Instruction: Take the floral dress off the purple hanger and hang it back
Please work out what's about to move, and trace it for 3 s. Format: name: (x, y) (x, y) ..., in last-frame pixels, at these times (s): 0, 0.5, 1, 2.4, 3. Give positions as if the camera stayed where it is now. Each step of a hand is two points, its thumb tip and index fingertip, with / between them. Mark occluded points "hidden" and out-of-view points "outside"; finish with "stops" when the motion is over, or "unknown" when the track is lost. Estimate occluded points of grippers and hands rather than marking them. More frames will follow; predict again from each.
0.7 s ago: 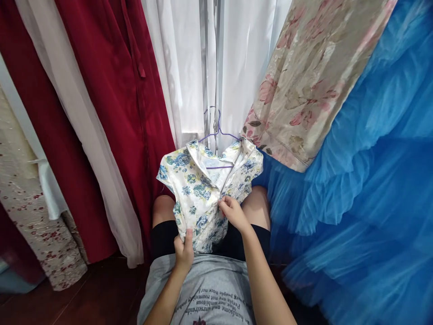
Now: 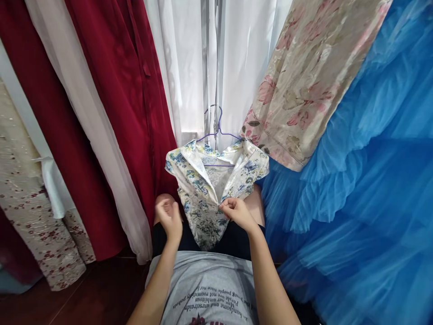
white dress with blue floral print: (211, 194) (211, 185) (214, 189) (215, 216) (209, 199)
left hand: (179, 204)/(176, 201) (215, 215)/(216, 218) (211, 169)/(214, 160) (218, 181)/(219, 181) (177, 185)/(174, 185)
right hand: (220, 207)/(223, 211) (223, 175)/(224, 180) (222, 152)/(223, 156) (216, 193)/(209, 202) (231, 171)/(231, 169)

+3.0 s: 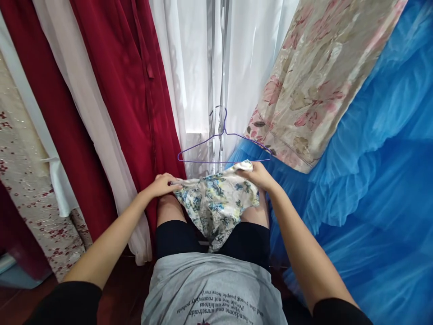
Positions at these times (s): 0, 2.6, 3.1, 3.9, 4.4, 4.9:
white dress with blue floral print: (215, 200) hidden (205, 195) (210, 198) (208, 184) (208, 182)
purple wire hanger: (224, 146) hidden hidden (207, 147) stops
right hand: (238, 172)/(237, 170) (234, 230)/(222, 222) (219, 197)/(222, 207) (220, 209)/(226, 217) (213, 186)/(218, 195) (215, 154)/(215, 161)

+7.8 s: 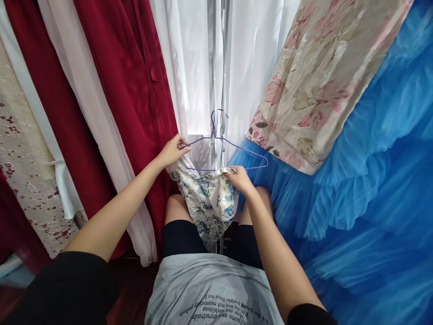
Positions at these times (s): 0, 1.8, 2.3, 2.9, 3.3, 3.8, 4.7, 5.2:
white dress with blue floral print: (208, 200) (211, 180) (161, 228) (216, 186) (222, 195) (214, 191) (228, 186) (221, 184)
purple wire hanger: (216, 153) (199, 131) (208, 132) (222, 133) (221, 149) (226, 149) stops
left hand: (192, 148)/(187, 145) (170, 152)/(170, 150) unknown
right hand: (223, 173)/(224, 176) (250, 122)/(236, 133) (220, 163)/(216, 163) (278, 145)/(273, 150) (281, 166)/(283, 163) (222, 196)/(224, 204) (227, 199)/(231, 207) (229, 146)/(229, 150)

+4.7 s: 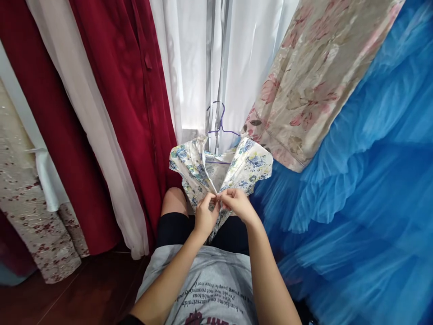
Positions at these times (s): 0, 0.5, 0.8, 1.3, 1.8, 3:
white dress with blue floral print: (220, 181) (214, 179) (215, 186) (209, 179) (233, 188) (206, 192)
left hand: (219, 201)/(219, 202) (219, 209)/(222, 208) (217, 154)/(219, 145) (163, 133)/(167, 138) (204, 182)/(204, 186) (173, 171)/(173, 171)
right hand: (219, 194)/(222, 201) (223, 141)/(223, 145) (226, 149)/(226, 154) (217, 167)/(220, 172) (257, 188)/(255, 194) (229, 164)/(229, 161)

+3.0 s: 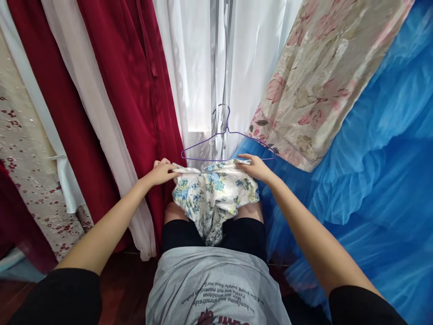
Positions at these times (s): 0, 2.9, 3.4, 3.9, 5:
white dress with blue floral print: (214, 194) hidden hidden (201, 191) (209, 189)
purple wire hanger: (227, 145) hidden hidden (216, 146) (216, 146)
right hand: (236, 166)/(236, 163) (275, 231)/(257, 214) (265, 214)/(252, 220) (211, 194)/(216, 201) (223, 198)/(226, 205)

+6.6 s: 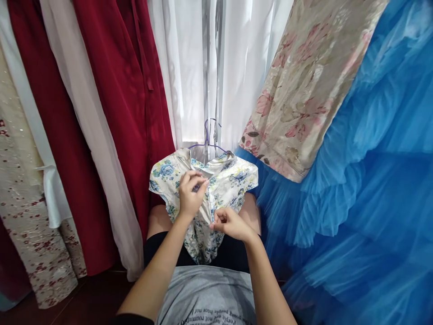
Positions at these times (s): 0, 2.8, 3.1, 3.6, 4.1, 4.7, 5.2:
white dress with blue floral print: (206, 197) (235, 241) (240, 243) (237, 199) (212, 204) (207, 198) (207, 196)
left hand: (209, 187)/(210, 188) (224, 240)/(226, 234) (215, 252)/(219, 250) (212, 215)/(208, 228) (184, 195)/(181, 200) (167, 173)/(169, 175) (176, 148)/(177, 143)
right hand: (210, 226)/(220, 226) (234, 217)/(231, 218) (248, 209)/(239, 211) (250, 149)/(250, 148) (233, 153)/(228, 153) (225, 154)/(226, 162) (228, 154)/(226, 161)

